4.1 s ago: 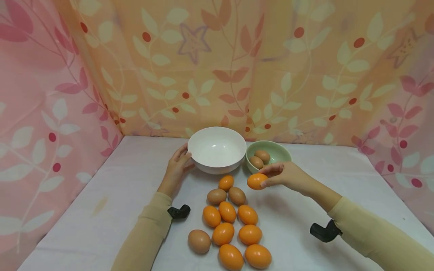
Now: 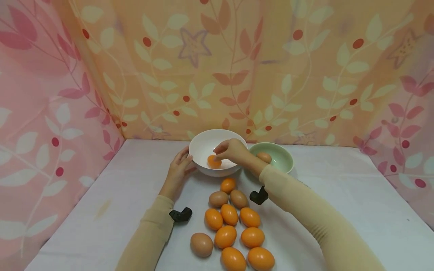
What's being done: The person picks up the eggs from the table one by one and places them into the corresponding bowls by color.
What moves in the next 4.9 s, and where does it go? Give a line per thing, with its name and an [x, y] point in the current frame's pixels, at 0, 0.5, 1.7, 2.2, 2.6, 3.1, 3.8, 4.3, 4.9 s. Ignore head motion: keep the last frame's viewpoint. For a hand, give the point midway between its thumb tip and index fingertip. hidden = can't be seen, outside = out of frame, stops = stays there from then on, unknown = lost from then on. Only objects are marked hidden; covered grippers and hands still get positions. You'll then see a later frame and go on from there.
brown egg: [239, 199] [239, 199] [239, 199] [239, 199] [239, 197] [239, 197] [245, 189] [253, 178] [264, 164]
right hand: [213, 156] [228, 162] [240, 187] [240, 192] [239, 194] [238, 195] [244, 187] [253, 175] [265, 161]

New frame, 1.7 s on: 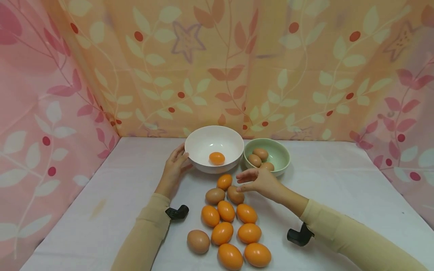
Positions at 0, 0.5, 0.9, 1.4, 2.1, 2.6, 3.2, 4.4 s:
brown egg: [235, 195] [235, 195] [235, 194] [235, 194] [241, 186] [249, 175] [260, 160] [273, 152]
right hand: [237, 184] [236, 189] [236, 191] [235, 192] [241, 184] [249, 172] [262, 158] [274, 151]

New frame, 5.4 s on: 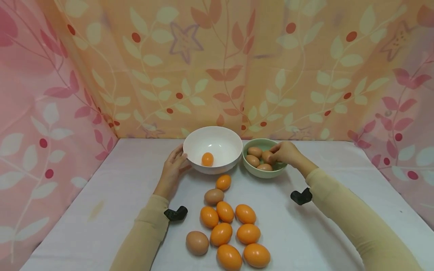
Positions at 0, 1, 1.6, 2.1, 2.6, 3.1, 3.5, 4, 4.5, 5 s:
right hand: [268, 158] [266, 148] [242, 165] [234, 175] [229, 181] [226, 181] [227, 183] [224, 184] [225, 184] [226, 177]

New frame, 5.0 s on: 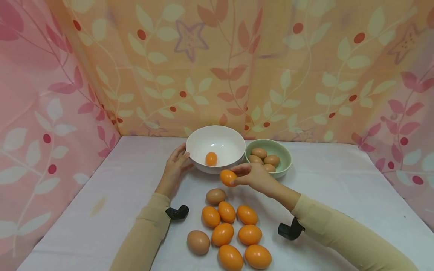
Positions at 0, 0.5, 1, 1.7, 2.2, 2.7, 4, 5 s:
orange egg: [229, 178] [222, 161] [219, 149] [218, 143] [218, 146] [217, 148] [220, 152] [220, 152]
right hand: [229, 177] [222, 160] [219, 147] [217, 142] [217, 145] [217, 147] [215, 142] [222, 174]

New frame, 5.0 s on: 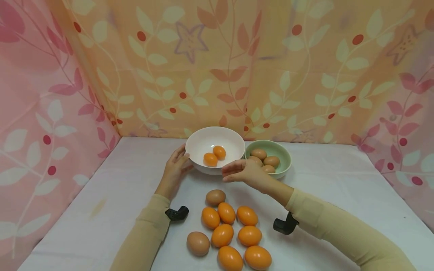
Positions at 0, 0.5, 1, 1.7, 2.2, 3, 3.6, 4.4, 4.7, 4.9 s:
brown egg: [216, 198] [216, 198] [216, 198] [215, 197] [216, 191] [244, 175] [259, 161] [266, 156] stops
right hand: [222, 175] [221, 184] [219, 189] [214, 196] [216, 190] [245, 172] [261, 158] [267, 153] stops

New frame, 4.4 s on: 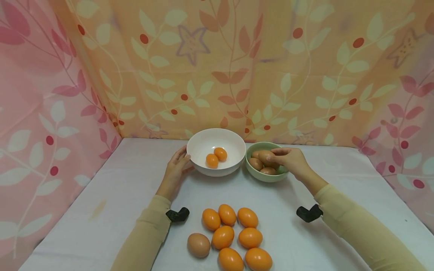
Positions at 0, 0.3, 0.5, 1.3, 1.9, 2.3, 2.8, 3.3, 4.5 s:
right hand: [268, 155] [268, 156] [268, 156] [268, 156] [271, 151] [267, 158] [259, 178] [255, 194] [249, 212]

